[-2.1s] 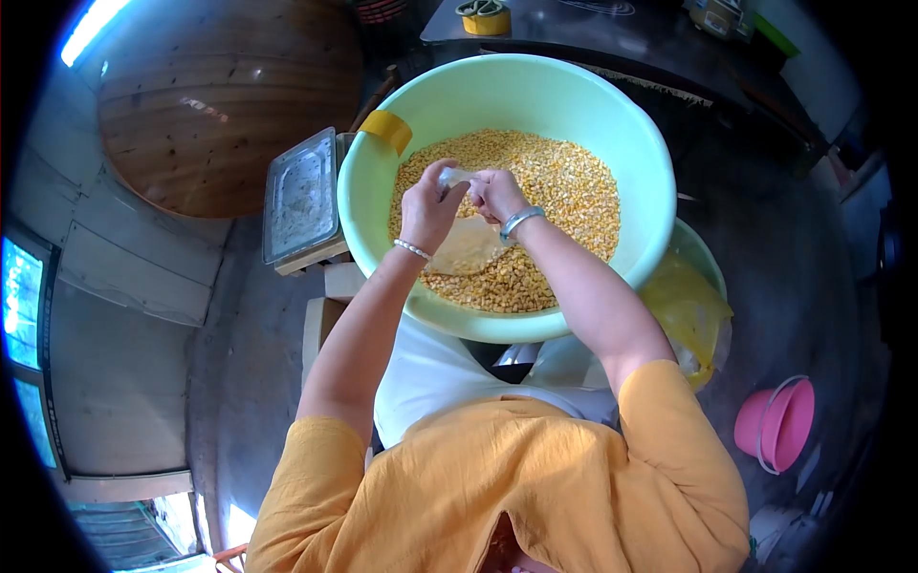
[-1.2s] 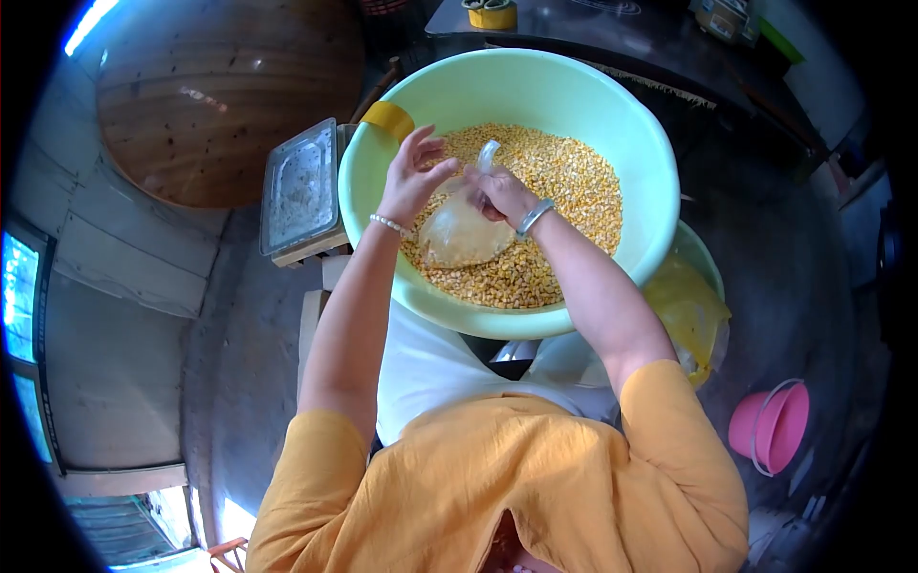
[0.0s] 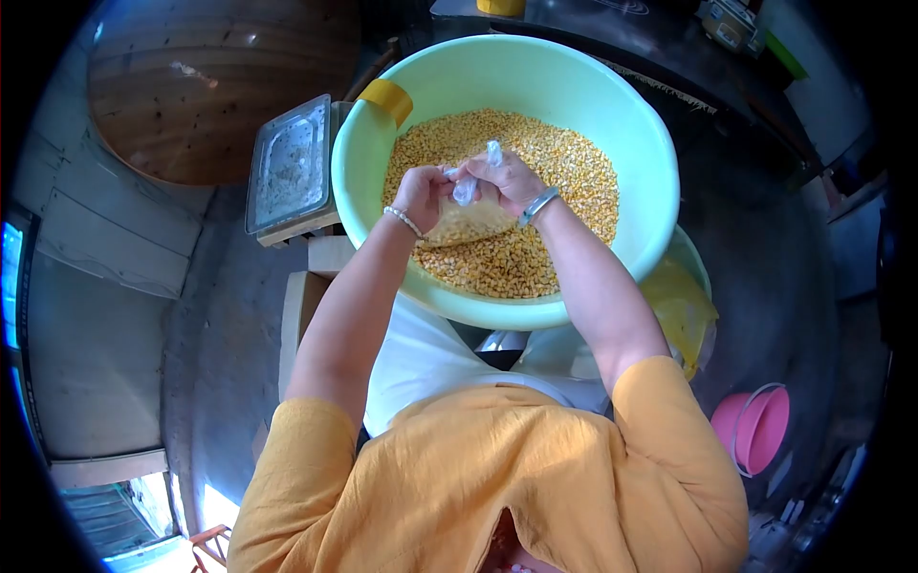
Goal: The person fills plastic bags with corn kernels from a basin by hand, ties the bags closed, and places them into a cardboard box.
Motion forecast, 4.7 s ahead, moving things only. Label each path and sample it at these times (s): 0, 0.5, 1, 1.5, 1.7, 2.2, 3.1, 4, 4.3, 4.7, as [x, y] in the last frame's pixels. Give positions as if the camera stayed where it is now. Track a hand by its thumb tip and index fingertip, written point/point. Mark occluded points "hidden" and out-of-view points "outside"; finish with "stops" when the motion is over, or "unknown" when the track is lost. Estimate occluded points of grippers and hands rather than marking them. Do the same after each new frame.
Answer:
knotted clear plastic bag of corn: [466, 218] [465, 218] [461, 215] [463, 215] [461, 218] [463, 215] [471, 223] [372, 199] [256, 273] [293, 337]
left hand: [442, 172]/[452, 171] [453, 177]/[465, 171] [441, 166]/[439, 162] [428, 176]/[429, 172] [422, 182]/[423, 181] [456, 150]/[458, 146] [487, 193]/[480, 181] [355, 115]/[375, 123] [231, 204]/[245, 201] [263, 311]/[270, 309]
right hand: [472, 158]/[461, 175] [470, 171]/[470, 172] [463, 170]/[457, 168] [476, 172]/[474, 179] [481, 186]/[486, 195] [481, 152]/[471, 156] [472, 161]/[472, 169] [511, 154]/[506, 161] [501, 159]/[497, 167] [495, 172]/[492, 177]

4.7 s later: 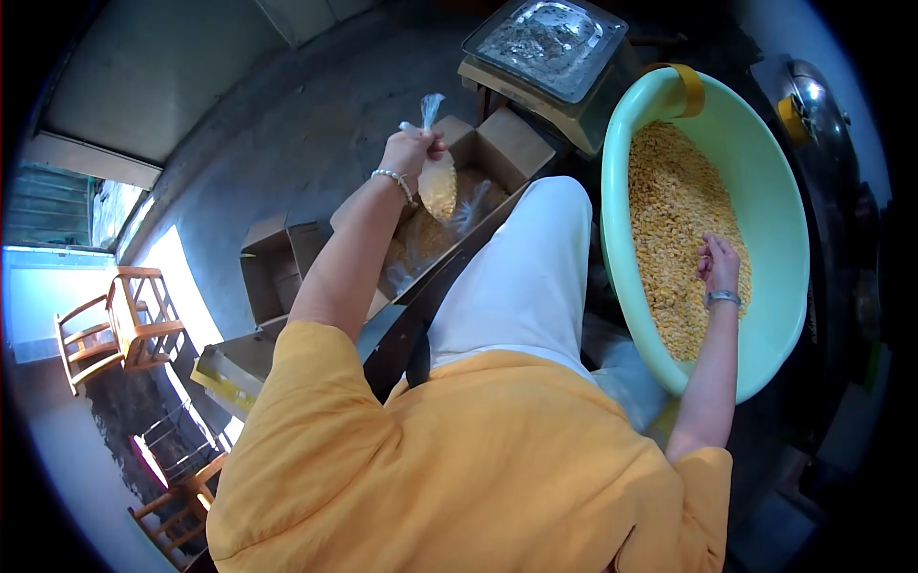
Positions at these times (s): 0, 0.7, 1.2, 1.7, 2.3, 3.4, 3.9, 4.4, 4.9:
knotted clear plastic bag of corn: [438, 182] [405, 254] [405, 257] [405, 260] [404, 248] stops
left hand: [431, 131]/[440, 136] [390, 226]/[397, 226] [392, 232]/[394, 234] [416, 252]/[411, 255] [404, 270]/[399, 260] [413, 274]/[413, 271] [409, 280]/[413, 279] [418, 255]/[424, 252] [460, 223]/[472, 212]
right hand: [712, 235]/[704, 234] [697, 240]/[689, 239] [693, 243]/[686, 241] [692, 245]/[685, 244] [685, 252]/[677, 252] stops

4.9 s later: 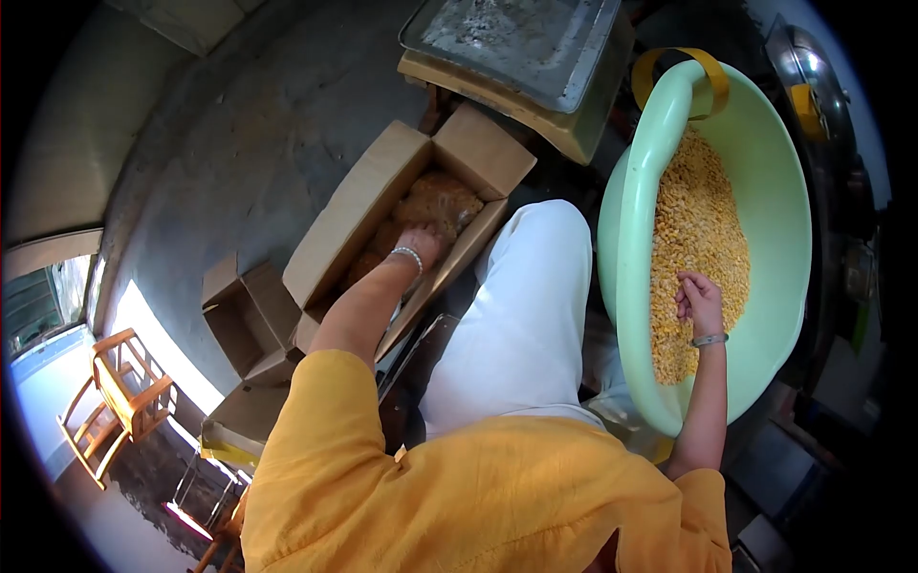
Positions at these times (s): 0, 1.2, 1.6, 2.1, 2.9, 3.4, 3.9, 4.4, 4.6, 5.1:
left hand: [429, 252]/[441, 234] [385, 310]/[386, 304] [375, 287]/[375, 273] [378, 319]/[380, 308] [431, 293]/[424, 287] [714, 340]/[725, 328] [650, 343]/[641, 313] [647, 344]/[634, 323] [649, 342]/[637, 321] [691, 351]/[692, 335]
right hand: [687, 280]/[679, 275] [686, 282]/[677, 278] [681, 283]/[673, 280] [682, 283]/[673, 281] [679, 298]/[671, 292] [649, 325]/[647, 308] [660, 321]/[648, 307] [757, 419]/[757, 409] [709, 457]/[707, 455] [625, 430]/[622, 427]

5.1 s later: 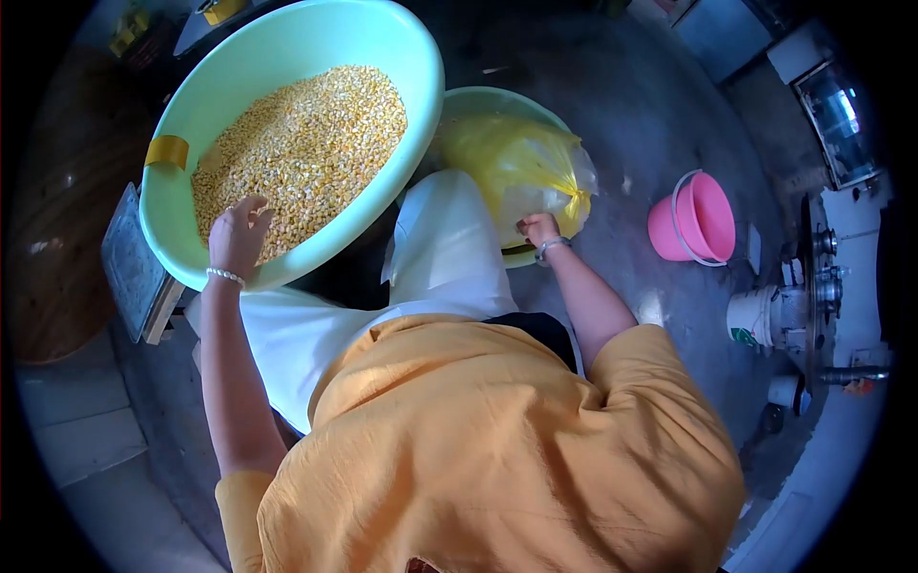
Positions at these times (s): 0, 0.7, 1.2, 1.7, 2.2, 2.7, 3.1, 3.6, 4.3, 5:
clear plastic bag: hidden hidden [543, 196] [546, 163] [488, 123] [266, 158] [251, 188] [275, 179] [276, 164] [272, 164]
left hand: [269, 213]/[265, 206] [266, 221]/[264, 219] [264, 222]/[262, 219] [264, 224]/[263, 222] [278, 204]/[272, 195] [225, 161]/[235, 161] [213, 174]/[221, 172] [225, 158]/[224, 156] [220, 159]/[221, 161] [218, 163]/[221, 166]
right hand: [520, 227]/[519, 229] [505, 226]/[503, 227] [564, 175]/[560, 173] [578, 160]/[575, 148] [524, 95]/[530, 98] [262, 146]/[251, 154] [219, 139]/[206, 128] [226, 147]/[225, 144] [238, 153]/[239, 150] [229, 143]/[231, 144]

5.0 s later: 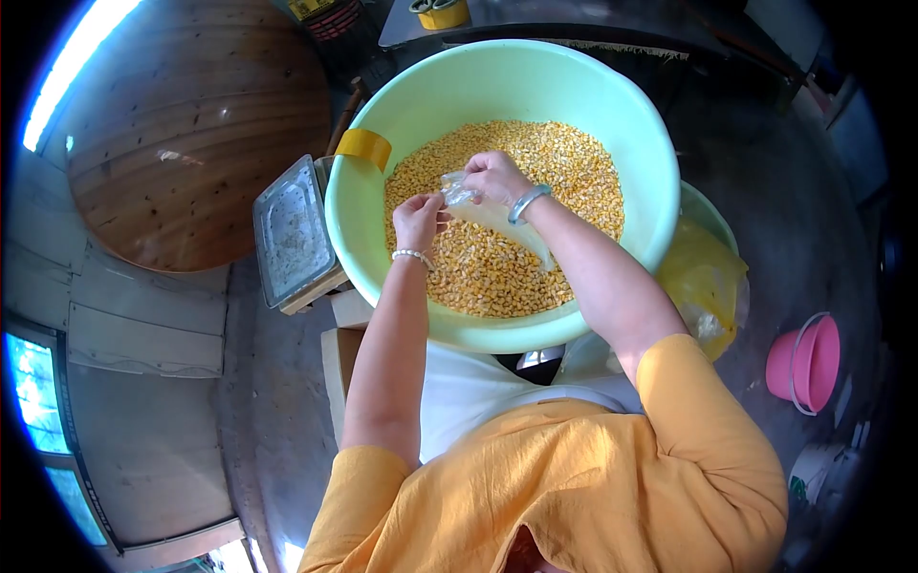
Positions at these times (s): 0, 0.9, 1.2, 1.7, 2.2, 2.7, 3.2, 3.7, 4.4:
clear plastic bag: [499, 221] [513, 239] [510, 238] [511, 241] [509, 232] [505, 227] [441, 202] [454, 211] [482, 179]
left hand: [439, 195]/[440, 198] [459, 189]/[454, 186] [449, 191]/[449, 195] [447, 197]/[445, 196] [458, 202]/[448, 175] [449, 210]/[447, 208] [403, 197]/[404, 184] [429, 194]/[421, 179] [453, 227]/[441, 228]
right hand: [460, 182]/[461, 184] [454, 184]/[454, 188] [460, 172]/[462, 179] [460, 177]/[453, 176] [473, 155]/[461, 156] [471, 160]/[469, 171] [480, 219]/[470, 225] [449, 202]/[456, 206] [515, 138]/[506, 138]

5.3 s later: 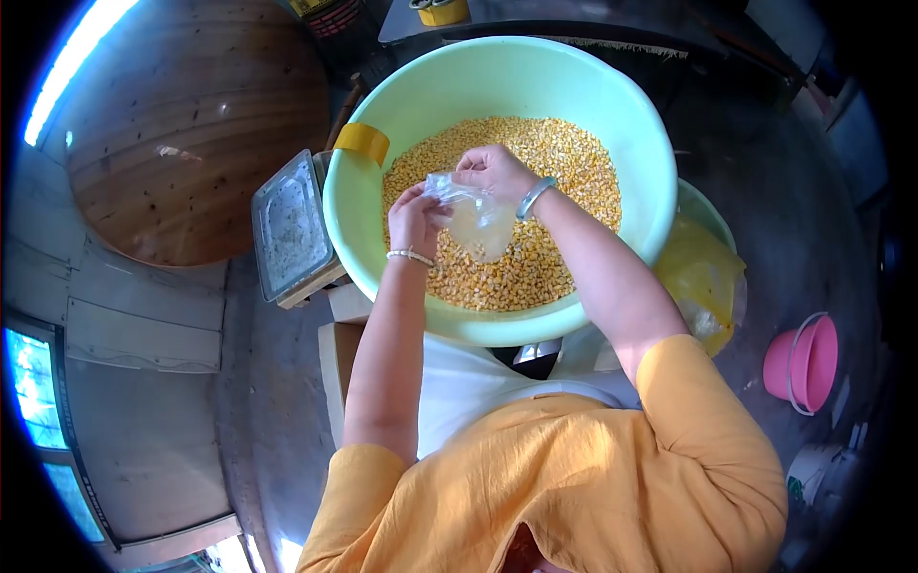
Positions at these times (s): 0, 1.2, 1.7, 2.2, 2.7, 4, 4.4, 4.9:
clear plastic bag: [476, 219] [463, 216] [469, 229] [471, 239] [463, 231] [463, 222] [470, 225] [474, 223]
left hand: [433, 190]/[434, 184] [436, 189]/[435, 180] [454, 241]/[457, 225] [455, 268]/[464, 246] [460, 248]/[458, 251] [421, 240]/[401, 217] [413, 236]/[407, 226] [411, 240]/[410, 230]
right hand: [451, 181]/[453, 179] [482, 230]/[476, 229] [490, 220]/[470, 205] [490, 222]/[473, 208] [476, 193]/[459, 194] [531, 158]/[526, 149] [506, 203]/[517, 201] [523, 203]/[535, 207]

